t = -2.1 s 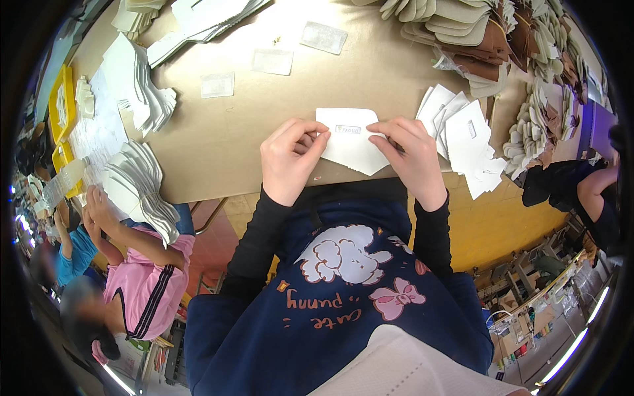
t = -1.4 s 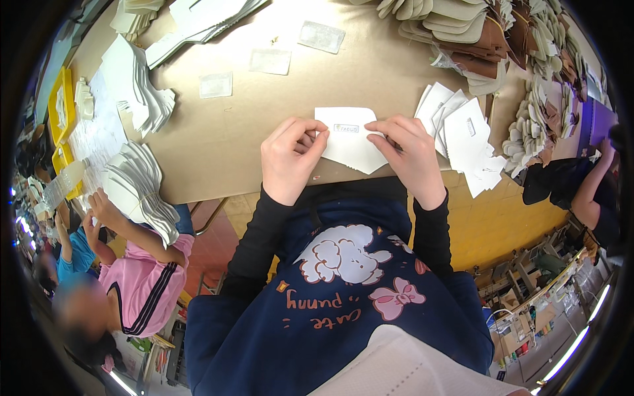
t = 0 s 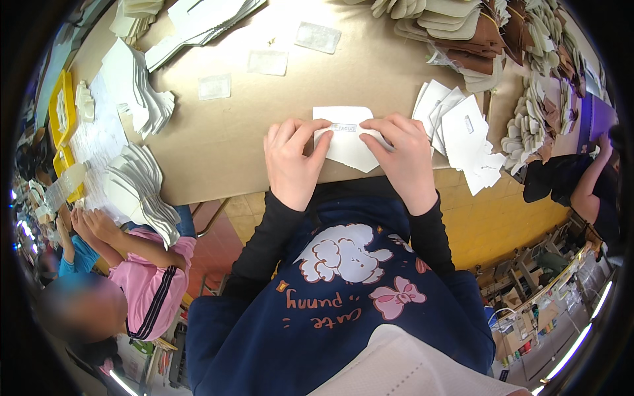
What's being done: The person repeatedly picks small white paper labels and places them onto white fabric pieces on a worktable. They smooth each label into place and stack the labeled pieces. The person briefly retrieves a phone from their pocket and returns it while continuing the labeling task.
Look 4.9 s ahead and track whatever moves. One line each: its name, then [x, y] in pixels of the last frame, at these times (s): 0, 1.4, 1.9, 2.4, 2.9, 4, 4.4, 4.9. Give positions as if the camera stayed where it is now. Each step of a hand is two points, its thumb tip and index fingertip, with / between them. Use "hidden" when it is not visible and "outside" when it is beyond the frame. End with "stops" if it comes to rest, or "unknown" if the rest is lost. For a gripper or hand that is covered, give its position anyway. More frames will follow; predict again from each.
white fabric piece with label: [346, 138] [354, 154] [384, 164] [477, 138] stops
white slotted fabric piece: [206, 14] [206, 14] [206, 14] [217, 1] [219, 2] [383, 133] [400, 200] [506, 254]
white slotted fabric piece: hidden hidden hidden hidden hidden [367, 121] [399, 158] [220, 2]
left hand: [325, 136]/[326, 126] [327, 139]/[310, 101] [377, 154]/[379, 140] [197, 16]/[177, 9] [199, 23]/[184, 20] [360, 160]/[360, 145] [365, 155]/[371, 126] [184, 16]/[177, 7]
right hand: [367, 138]/[366, 126] [375, 148]/[373, 138] [394, 157]/[390, 149] [495, 143]/[531, 130] [458, 141]/[489, 114] [389, 139]/[401, 120] [424, 182]/[432, 188] [516, 250]/[523, 233]

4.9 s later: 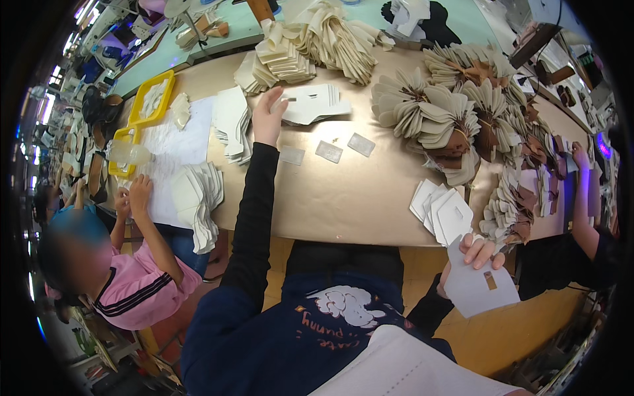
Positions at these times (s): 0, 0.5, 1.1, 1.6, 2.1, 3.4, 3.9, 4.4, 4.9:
white slotted fabric piece: [479, 285] [465, 275] [467, 252] [467, 249] [462, 246] [349, 232] [348, 238] stops
translucent rectangular patch: [362, 145] [361, 146] [368, 150] [368, 149] [357, 185] [351, 197] stops
small white printed label: hidden hidden hidden hidden [356, 186] [351, 197] stops
left hand: [287, 100]/[284, 91] [358, 153]/[356, 130] [375, 161]/[369, 145] [375, 156]/[371, 152] [350, 181]/[351, 179] [337, 227]/[338, 206] [339, 230]/[341, 210] [338, 232]/[340, 215] [337, 233]/[339, 218]
right hand: [489, 284]/[491, 268] [475, 273]/[478, 257] [470, 254]/[479, 234] [473, 245]/[478, 233] [468, 242]/[467, 232] [360, 235]/[365, 226] [362, 238]/[366, 232] [359, 240]/[362, 234] [357, 238]/[361, 232]

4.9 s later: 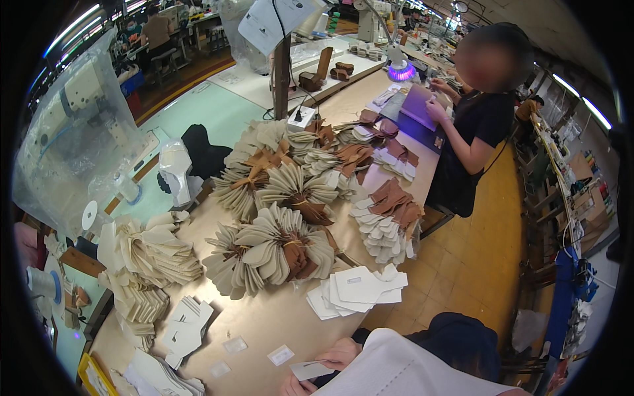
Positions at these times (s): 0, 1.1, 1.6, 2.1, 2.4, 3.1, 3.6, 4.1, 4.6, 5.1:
white slotted fabric piece: [312, 370] [311, 369] [310, 369] [310, 369] [319, 363] [315, 347] [315, 345] [317, 350] [310, 366] [322, 351]
right hand: [320, 361]/[317, 357] [320, 361]/[316, 357] [319, 361]/[316, 356] [320, 362]/[315, 358] [332, 352]/[326, 352] [327, 334]/[325, 330] [326, 333]/[323, 329] [326, 340]/[323, 337] [320, 353]/[312, 352] [337, 338]/[333, 339]

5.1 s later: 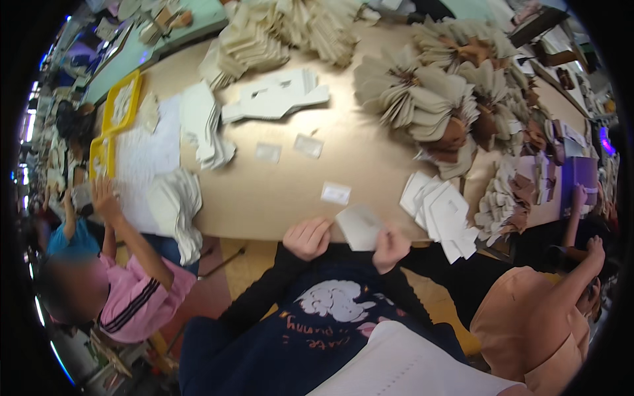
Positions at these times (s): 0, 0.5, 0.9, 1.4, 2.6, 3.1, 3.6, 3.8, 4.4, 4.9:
white slotted fabric piece: [360, 227] [439, 220] [421, 193] [384, 177] stops
translucent rectangular patch: [336, 193] [337, 193] [338, 193] [354, 204] [349, 204] [361, 202] [360, 202] [363, 204] [375, 209] [363, 210]
small white printed label: [336, 193] [337, 193] [338, 194] [354, 205] hidden hidden hidden hidden hidden hidden
left hand: [321, 229]/[325, 220] [338, 218]/[335, 198] [337, 196]/[338, 177] [355, 196]/[352, 192] [346, 202]/[344, 194] [359, 202]/[354, 196] [357, 201]/[355, 197] [361, 206]/[358, 201] [374, 210]/[363, 206] [360, 207]/[357, 205]
right hand: [380, 231]/[377, 227] [446, 211]/[438, 190] [425, 205]/[421, 189] [361, 209]/[368, 184] [355, 202]/[356, 197] [367, 195]/[371, 199] [366, 199]/[369, 196] [372, 199]/[374, 200] [378, 197]/[378, 200] [367, 205]/[367, 203]

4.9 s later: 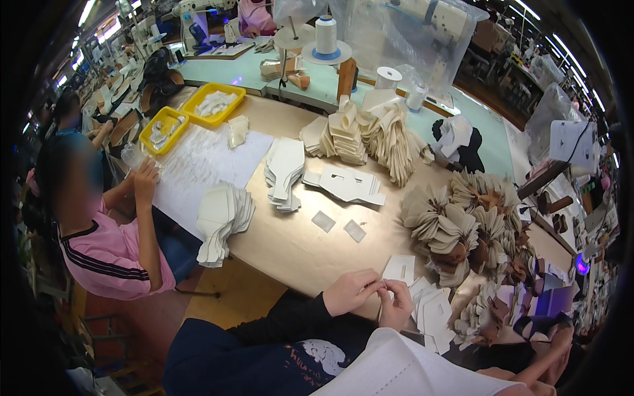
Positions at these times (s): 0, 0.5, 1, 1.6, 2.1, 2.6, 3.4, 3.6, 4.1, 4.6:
translucent rectangular patch: [383, 285] [380, 289] [355, 265] [364, 262] [364, 262] [364, 262] [364, 262] [364, 262] [356, 265] [355, 266]
small white printed label: hidden [384, 286] [413, 287] [378, 283] [383, 289] [374, 278] [373, 283] [369, 282] [384, 283] [378, 284]
left hand: [380, 284]/[377, 283] [371, 292]/[365, 296] [348, 263]/[344, 255] [373, 286]/[374, 286] [373, 287]/[373, 288] [368, 274]/[367, 276] [366, 277]/[367, 277] [363, 277]/[364, 276] [347, 264]/[359, 258] [340, 278]/[352, 267]
right hand: [382, 287]/[383, 285] [394, 286]/[393, 285] [418, 288]/[419, 286] [403, 287]/[399, 275] [383, 290]/[385, 292] [390, 290]/[385, 287] [385, 285]/[384, 270] [373, 288]/[372, 282] [388, 288]/[389, 283] [382, 286]/[383, 283]

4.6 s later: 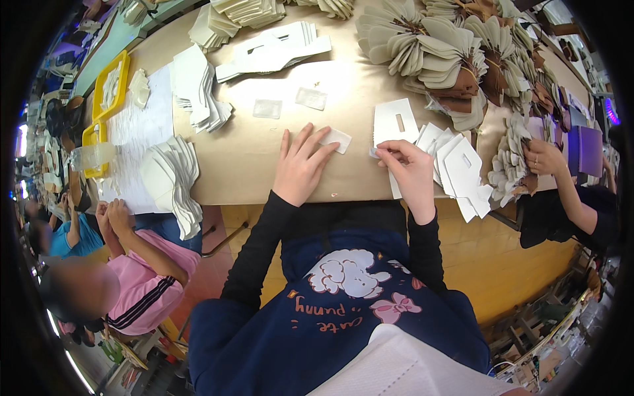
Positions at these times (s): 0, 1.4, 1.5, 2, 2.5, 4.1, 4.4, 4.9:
small white printed label: [374, 152] [335, 146] [335, 146] [337, 147] [336, 146] [338, 147] [338, 144] [336, 142]
left hand: [328, 161]/[335, 142] [317, 164]/[320, 147] [319, 165]/[323, 147] [327, 151]/[325, 147] [326, 147]/[322, 145] [335, 179]/[348, 152] [322, 167]/[327, 145] [341, 173]/[343, 146]
right hand: [381, 154]/[380, 148] [341, 146]/[344, 145] [341, 147]/[344, 144] [348, 149]/[351, 142] [348, 148]/[351, 145] [349, 172]/[352, 149] [341, 172]/[350, 147] [405, 154]/[423, 131]

